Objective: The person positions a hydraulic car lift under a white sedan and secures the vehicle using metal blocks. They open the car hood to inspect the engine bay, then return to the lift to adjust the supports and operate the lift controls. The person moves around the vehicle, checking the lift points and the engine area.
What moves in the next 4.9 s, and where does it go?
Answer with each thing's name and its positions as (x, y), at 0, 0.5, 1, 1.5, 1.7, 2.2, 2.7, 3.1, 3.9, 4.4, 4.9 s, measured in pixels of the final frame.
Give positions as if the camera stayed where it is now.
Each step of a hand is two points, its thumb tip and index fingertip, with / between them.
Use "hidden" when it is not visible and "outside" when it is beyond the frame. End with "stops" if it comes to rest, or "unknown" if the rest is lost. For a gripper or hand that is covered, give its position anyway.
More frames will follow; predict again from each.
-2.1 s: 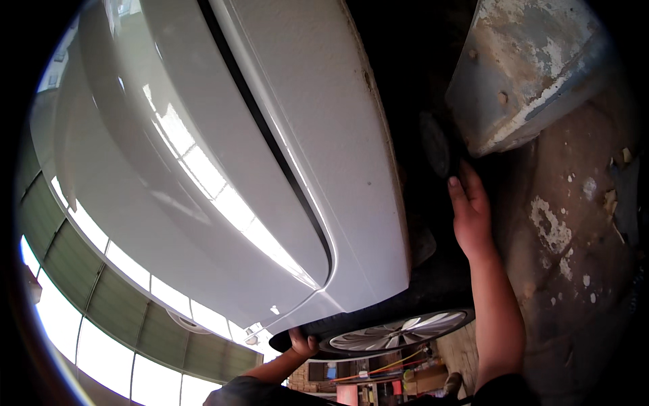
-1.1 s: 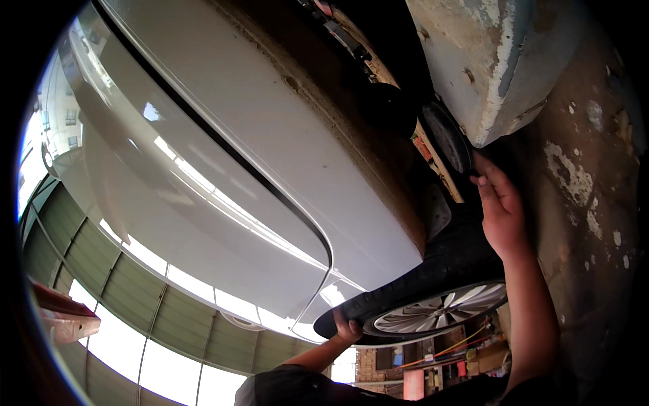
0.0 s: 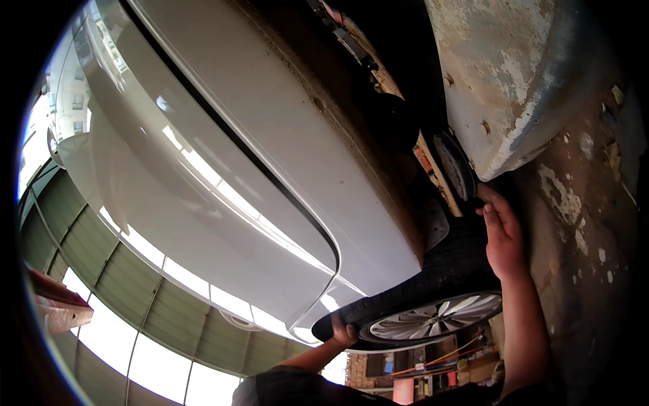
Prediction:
grey-blue metal lift arm with round rubber pad: (502, 91) (509, 91) (504, 89) (484, 50) (503, 25) (511, 32) (503, 7) hidden hidden hidden hidden
left hand: (355, 325)/(344, 305) (354, 325)/(343, 305) (354, 323)/(343, 304) (373, 323)/(357, 304) (377, 319)/(362, 301) (378, 323)/(362, 303) (385, 321)/(370, 302) (387, 321)/(370, 299) (361, 327)/(348, 304) (464, 378)/(472, 373) (441, 383)/(449, 384)
right hand: (489, 205)/(479, 188) (494, 210)/(485, 194) (490, 223)/(488, 194) (470, 168)/(463, 161) (474, 155)/(466, 151) (473, 149)/(465, 146) (473, 148)/(457, 150) (473, 146)/(460, 148) outside outside (422, 368)/(428, 364)

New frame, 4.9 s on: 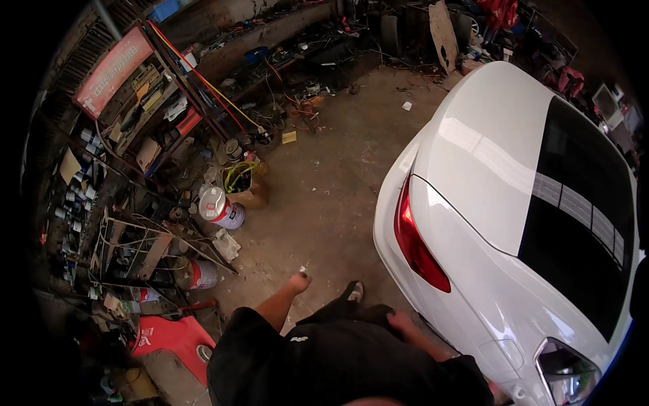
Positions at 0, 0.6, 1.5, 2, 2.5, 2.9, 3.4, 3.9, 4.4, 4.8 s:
left hand: (310, 279)/(304, 278) (256, 272)/(254, 277) (366, 58)/(363, 60) (393, 66)/(390, 68) (472, 57)/(471, 59) (494, 70)/(491, 72) (555, 118)/(553, 119) (610, 145)/(612, 147) (628, 157)/(631, 158) (629, 157)/(631, 157)
right hand: (386, 315)/(392, 316) (330, 195)/(336, 196) (411, 140)/(408, 144) (460, 98)/(458, 103) (468, 100)/(462, 103) (512, 115)/(510, 117) (515, 138)/(512, 140) (551, 167)/(549, 166) (565, 176)/(563, 175) (573, 163)/(571, 163)

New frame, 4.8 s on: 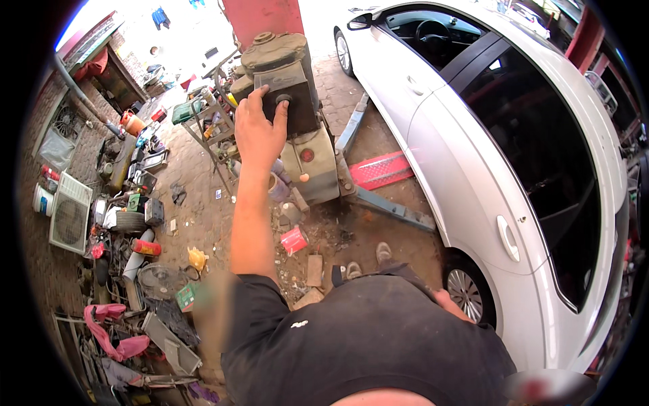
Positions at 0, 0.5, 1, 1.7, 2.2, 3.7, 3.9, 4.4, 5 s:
left hand: (286, 103)/(267, 90) (283, 103)/(265, 90) (276, 108)/(256, 96) (265, 116)/(245, 104) (263, 118)/(242, 106) (266, 119)/(246, 108) stops
right hand: (431, 290)/(432, 293) (421, 273)/(423, 275) (422, 273)/(423, 271) (433, 260)/(435, 261) (427, 252)/(429, 254) (419, 251)/(421, 253) stops

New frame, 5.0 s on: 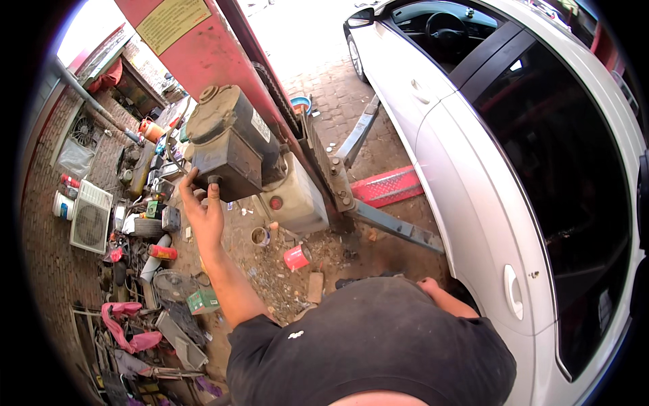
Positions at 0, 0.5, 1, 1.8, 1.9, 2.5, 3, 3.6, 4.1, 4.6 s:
left hand: (214, 182)/(196, 170) (211, 184)/(194, 172) (210, 185)/(193, 172) (264, 218)/(240, 195) (287, 256)/(276, 235) (286, 375)/(287, 378) (206, 310)/(211, 314) (163, 212)/(165, 215) (166, 213)/(167, 218) (169, 142)/(170, 145)
right hand: (416, 283)/(419, 284) (420, 283)/(423, 283) (419, 287)/(421, 291) (370, 266)/(373, 265) (363, 267)/(367, 264) (292, 259)/(298, 258) (214, 226)/(219, 226) (219, 205)/(220, 206) (187, 156)/(189, 157) (211, 158)/(210, 159)

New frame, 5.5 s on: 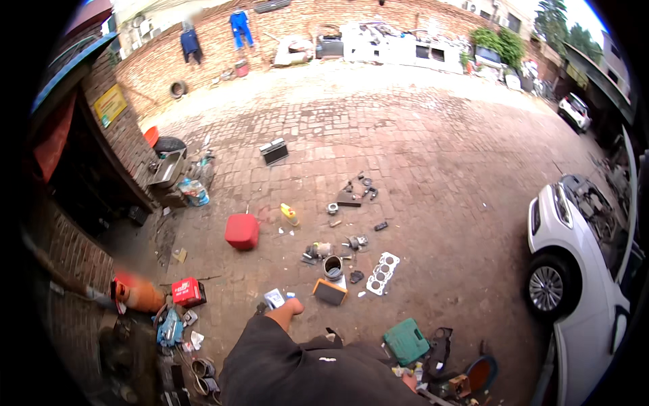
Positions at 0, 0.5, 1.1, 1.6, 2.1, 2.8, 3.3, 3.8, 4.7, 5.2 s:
left hand: (306, 310)/(301, 310) (383, 258)/(378, 257) (453, 209)/(447, 210) (493, 194)/(488, 194) (494, 171)/(491, 172) (546, 158)/(545, 160) (578, 180)/(578, 182) (595, 202)/(599, 205) (604, 220)/(606, 222) (602, 224)/(603, 225)
right hand: (404, 372)/(404, 372) (427, 341)/(423, 345) (477, 303)/(475, 307) (519, 251)/(517, 255) (543, 186)/(542, 188) (558, 171)/(558, 173) (571, 183)/(571, 185) (571, 181)/(573, 183) (565, 185)/(566, 187) (562, 184)/(563, 188)

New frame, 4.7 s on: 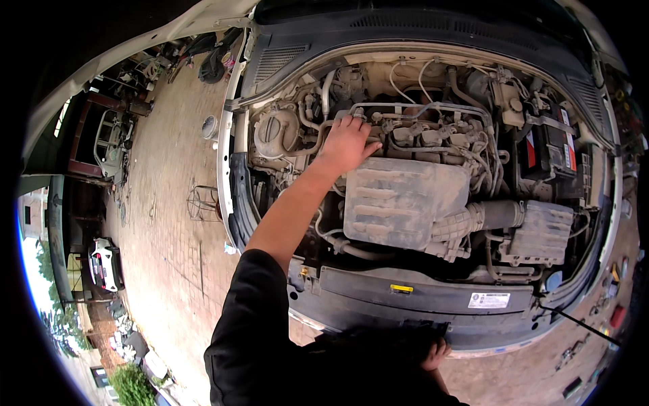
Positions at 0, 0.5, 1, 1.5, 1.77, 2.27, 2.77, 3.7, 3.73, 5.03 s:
round black oil filler cap: (373, 136) (372, 137) (375, 138) (373, 141) (370, 134) (264, 222) (273, 278) (289, 294) (289, 293) (323, 343)
left hand: (377, 146)/(368, 132) (378, 145)/(363, 139) (381, 140)/(362, 143) (373, 140)/(367, 146) (380, 127)/(367, 136) (274, 222)/(282, 213) (290, 278)/(279, 269) (311, 288)/(291, 275) (311, 288)/(292, 274) (489, 339)/(498, 318)
right hand: (424, 343)/(430, 337) (422, 345)/(432, 337) (424, 343)/(432, 337) (424, 343)/(432, 336) (423, 342)/(432, 335) (431, 338)/(437, 331) (435, 332)/(444, 325) (423, 345)/(430, 342) (421, 346)/(430, 343) (465, 394)/(462, 393)

